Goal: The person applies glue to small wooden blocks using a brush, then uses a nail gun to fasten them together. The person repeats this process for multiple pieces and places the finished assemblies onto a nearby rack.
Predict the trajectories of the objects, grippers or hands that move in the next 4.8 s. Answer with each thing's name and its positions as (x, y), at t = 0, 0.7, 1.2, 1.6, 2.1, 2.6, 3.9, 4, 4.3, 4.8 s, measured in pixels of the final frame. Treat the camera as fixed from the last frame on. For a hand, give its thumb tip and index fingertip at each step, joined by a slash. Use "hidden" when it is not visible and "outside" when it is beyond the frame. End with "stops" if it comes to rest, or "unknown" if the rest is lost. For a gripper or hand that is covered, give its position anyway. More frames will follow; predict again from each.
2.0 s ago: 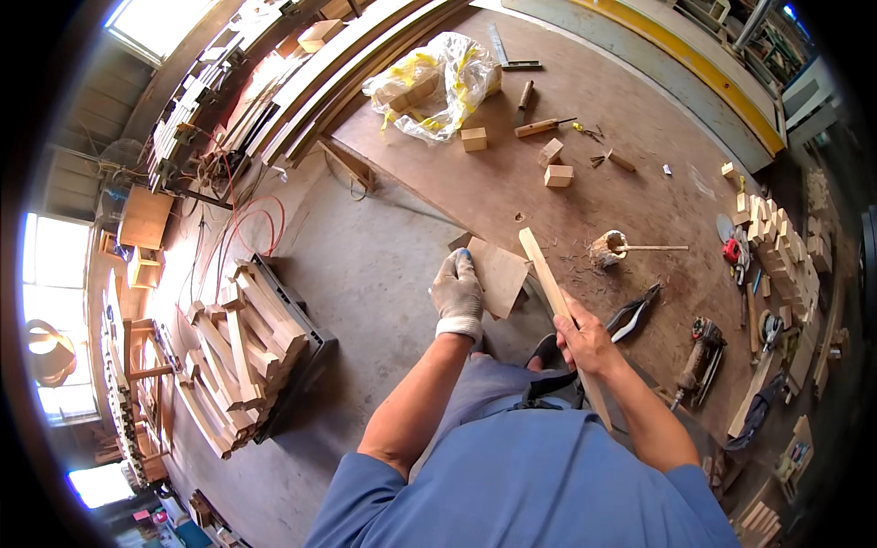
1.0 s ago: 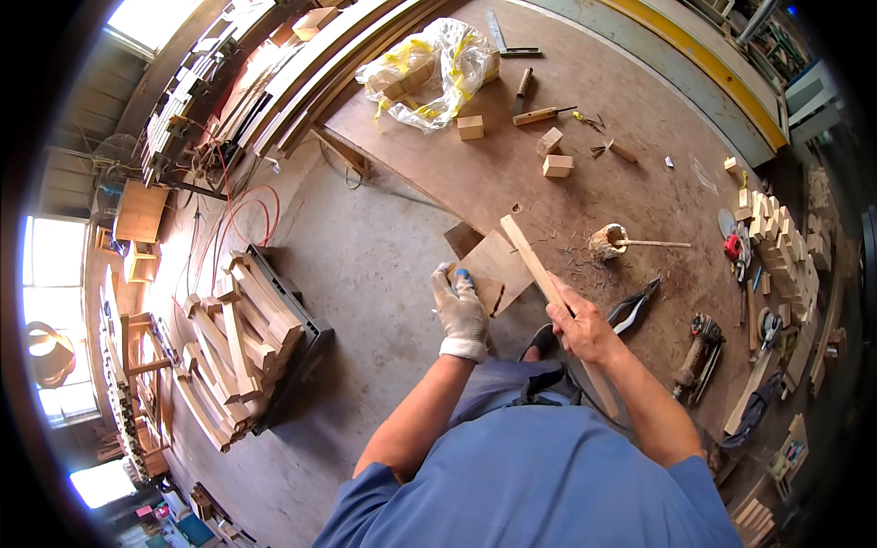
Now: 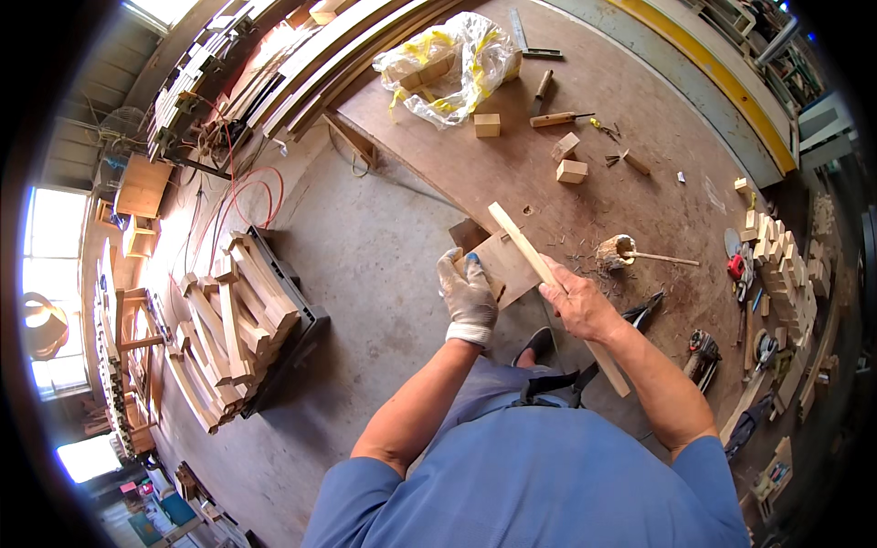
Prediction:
long light wooden strip: (558, 295) (656, 353) (696, 351) (681, 336) stops
large square wooden post: (502, 270) (499, 270) (508, 300) (522, 287) (518, 284) stops
small wooden block: (571, 171) (571, 171) (571, 171) (571, 171) (571, 171) (571, 171) (625, 289) (626, 291) (617, 296) (585, 271)
left hand: (472, 259)/(458, 252) (463, 255)/(453, 250) (497, 267)/(487, 233) (528, 250)/(515, 243) (511, 237)/(501, 238) (477, 266)/(460, 242) (629, 316)/(619, 258) (633, 328)/(621, 260) (614, 323)/(619, 269) (565, 261)/(592, 264)
right hand: (543, 288)/(542, 259) (643, 355)/(646, 332) (684, 339)/(705, 326) (677, 336)/(694, 319) (568, 321)/(581, 293) (574, 249)/(586, 225) (644, 328)/(653, 309) (645, 332)/(654, 312) (639, 333)/(648, 313) (635, 242)/(639, 241)

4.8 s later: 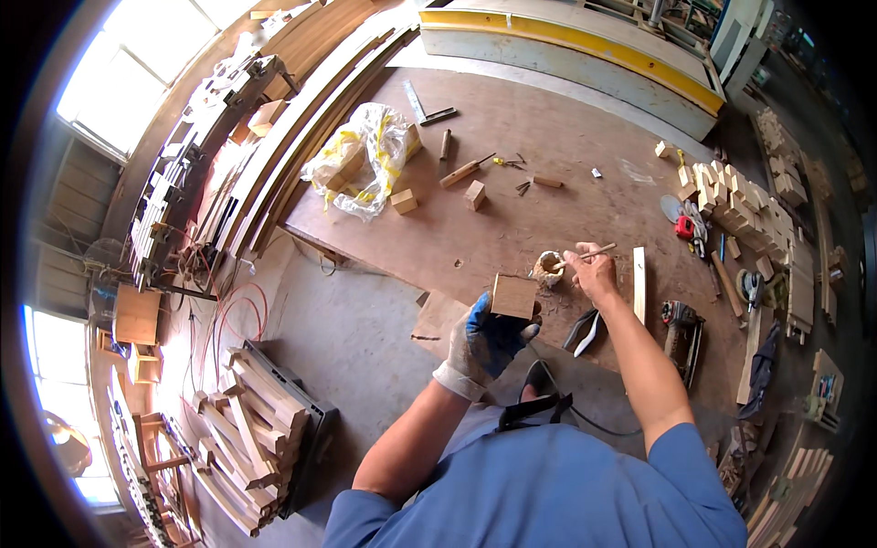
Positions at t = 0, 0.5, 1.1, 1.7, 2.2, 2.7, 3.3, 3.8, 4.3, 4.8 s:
small wooden block: (514, 297) (498, 290) (509, 290) (504, 286) (513, 288) (513, 291) (506, 285) stops
wooden glue brush stick: (585, 256) (589, 255) (604, 261) (605, 265) (608, 282) (604, 278) (609, 297) (604, 305) (588, 308) (594, 322)
left hand: (486, 296)/(516, 289) (469, 294)/(502, 290) (491, 297)/(501, 275) (480, 292)/(506, 290) (484, 291)/(517, 290) (483, 295)/(515, 289) (475, 288)/(515, 283) (475, 287)/(511, 282) (480, 290)/(514, 285) (476, 289)/(507, 283)
right hand: (566, 252)/(574, 250) (586, 246)/(584, 254) (608, 249)/(600, 261) (610, 253)/(603, 262) (634, 268)/(619, 273) (625, 268)/(610, 272) (624, 294)/(612, 295) (618, 305)/(607, 304) (605, 307)/(595, 304) (609, 317)/(598, 318)

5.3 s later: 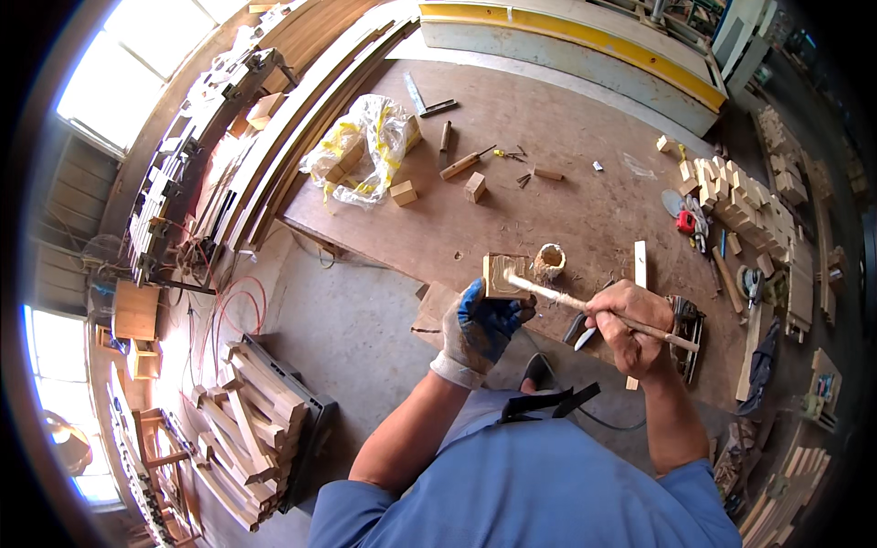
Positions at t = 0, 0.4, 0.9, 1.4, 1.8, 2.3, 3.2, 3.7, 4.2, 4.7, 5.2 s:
small wooden block: (507, 277) (487, 274) (418, 318) (449, 315) (448, 322) stops
wooden glue brush stick: (600, 311) (622, 255) (572, 238) (584, 240) stops
left hand: (476, 283)/(507, 276) (457, 284)/(491, 269) (422, 337)/(393, 306) (458, 335)/(436, 297) (455, 339)/(437, 305) (455, 338)/(437, 305) (455, 338)/(441, 309) stops
right hand: (608, 309)/(597, 307) (621, 251)/(612, 254) (556, 259)/(566, 250) (589, 348)/(615, 325) (580, 372)/(609, 327) (583, 374)/(610, 326) unknown

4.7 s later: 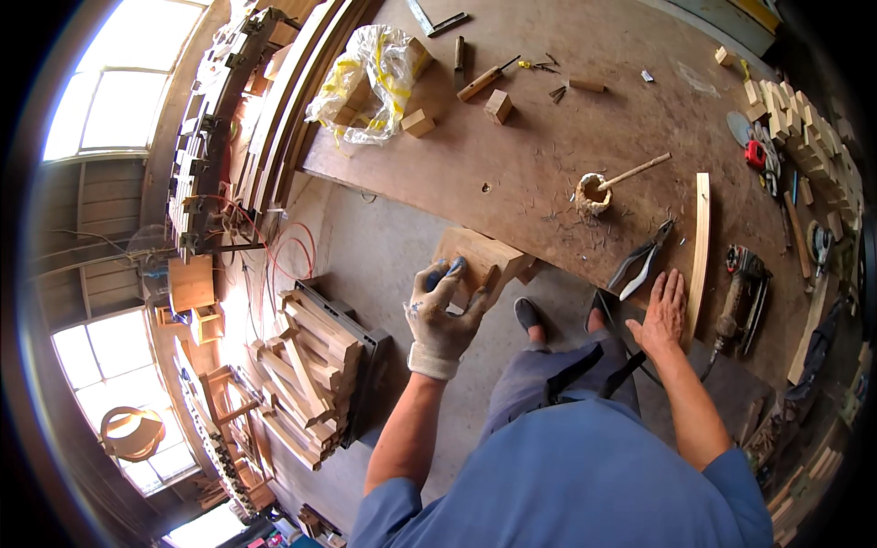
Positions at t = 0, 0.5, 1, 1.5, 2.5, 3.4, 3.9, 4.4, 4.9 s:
right hand: (632, 323)/(665, 272) (631, 324)/(666, 272) (631, 324)/(665, 273) (630, 324)/(665, 273) (630, 322)/(664, 273) (718, 308)/(743, 294) (718, 331)/(746, 320) (713, 332)/(739, 322) (712, 314)/(747, 299)

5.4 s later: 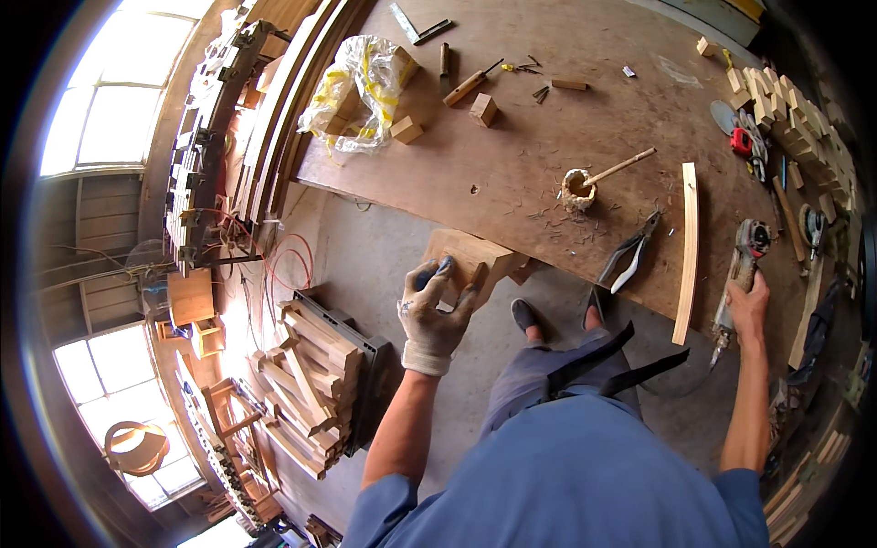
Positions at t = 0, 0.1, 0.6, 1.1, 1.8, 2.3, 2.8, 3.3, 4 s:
pneumatic nail gun: (744, 269) (740, 261) (583, 299) (549, 293) (537, 291) (537, 291) (550, 311) (544, 321) (529, 318)
left hand: (468, 289)/(450, 261) (468, 289)/(449, 262) (469, 289)/(450, 261) (472, 289)/(451, 261) (473, 290)/(452, 261) (474, 286)/(452, 262) (470, 286)/(451, 259) (445, 276)/(436, 260) (478, 315)/(437, 277)
right hand: (732, 282)/(738, 270) (731, 285)/(733, 269) (589, 333)/(586, 314) (560, 329)/(556, 320) (549, 330)/(550, 315) (548, 328)/(548, 311) (565, 343)/(553, 330) (562, 359)/(564, 341) (551, 353)/(549, 331)

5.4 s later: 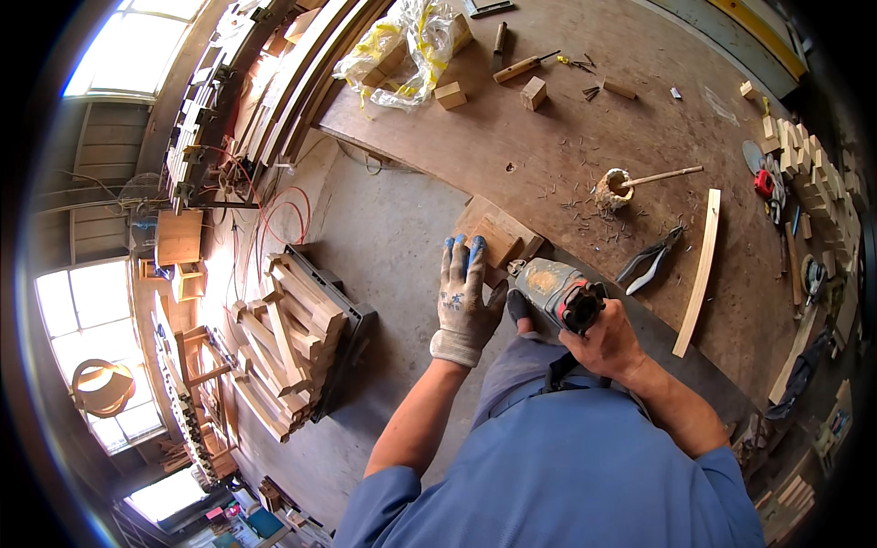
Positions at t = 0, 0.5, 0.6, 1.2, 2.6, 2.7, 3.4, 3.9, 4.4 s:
pneumatic nail gun: (559, 293) (560, 293) (560, 293) (598, 297) (682, 302) (677, 303) (583, 278) (571, 271) (567, 269)
right hand: (558, 334)/(563, 315) (557, 332)/(563, 313) (557, 332)/(563, 313) (598, 334)/(598, 326) (668, 320)/(678, 318) (662, 321)/(671, 311) (580, 320)/(587, 312) (571, 307)/(577, 304) (568, 306)/(575, 302)

